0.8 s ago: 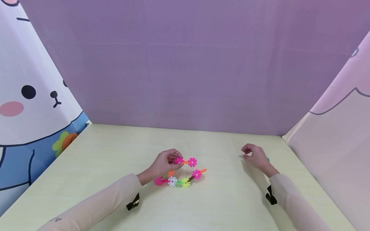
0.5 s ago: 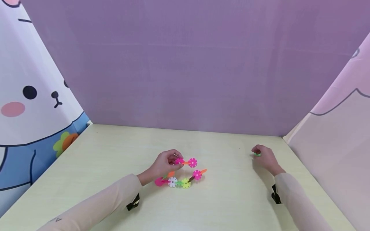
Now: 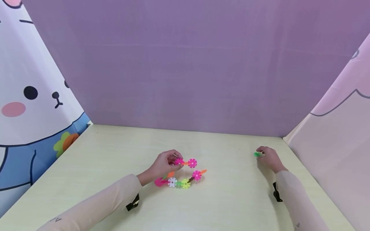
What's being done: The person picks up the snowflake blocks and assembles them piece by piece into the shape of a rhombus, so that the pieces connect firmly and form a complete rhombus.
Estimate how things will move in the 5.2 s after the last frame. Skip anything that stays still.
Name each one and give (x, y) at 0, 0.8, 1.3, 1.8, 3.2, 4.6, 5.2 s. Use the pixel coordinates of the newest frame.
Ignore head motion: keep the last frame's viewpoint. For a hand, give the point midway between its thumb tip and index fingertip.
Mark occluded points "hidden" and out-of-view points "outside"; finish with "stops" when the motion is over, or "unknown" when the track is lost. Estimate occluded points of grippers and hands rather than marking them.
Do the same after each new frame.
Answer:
light green snowflake block: (258, 155) (258, 155) (259, 156) (248, 154) (206, 163) (199, 165) (199, 166)
right hand: (256, 155) (256, 155) (259, 155) (248, 152) (206, 160) (200, 166) (199, 167)

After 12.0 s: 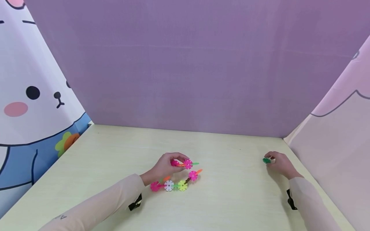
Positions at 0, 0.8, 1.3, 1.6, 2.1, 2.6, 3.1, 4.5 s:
dark green snowflake block: (267, 160) (266, 160) (267, 162) (265, 161) (251, 157) (229, 161) (212, 164) (201, 163)
right hand: (265, 163) (265, 162) (265, 161) (264, 159) (251, 156) (229, 159) (211, 162) (201, 162)

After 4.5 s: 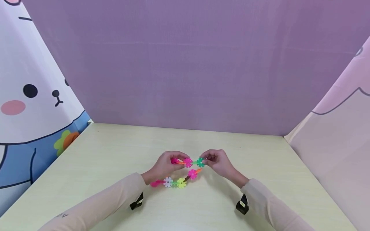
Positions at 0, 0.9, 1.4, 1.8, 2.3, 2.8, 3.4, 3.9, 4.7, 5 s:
right hand: (201, 160) (200, 165) (197, 169) (196, 168) (196, 166) (194, 163) (193, 162) stops

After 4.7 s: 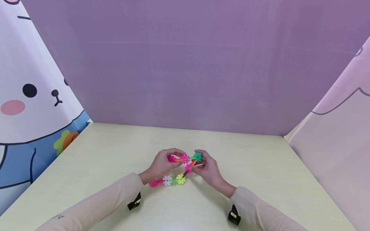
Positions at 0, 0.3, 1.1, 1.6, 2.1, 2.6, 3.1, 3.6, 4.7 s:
multicolored snowflake block assembly: (176, 171) (176, 171) (176, 170) (176, 167) (177, 164) (180, 163) (187, 161) stops
light green snowflake block: (191, 158) (191, 158) (191, 157) (189, 153) (188, 149) (189, 147) (188, 143) (188, 143) (186, 147)
dark green snowflake block: (198, 157) (198, 157) (198, 156) (196, 152) (195, 146) (194, 143) (192, 137) (190, 138) (188, 143)
left hand: (183, 159) (183, 160) (183, 159) (182, 156) (181, 152) stops
right hand: (192, 160) (192, 161) (192, 159) (191, 163) (189, 163) (191, 160) (195, 152) stops

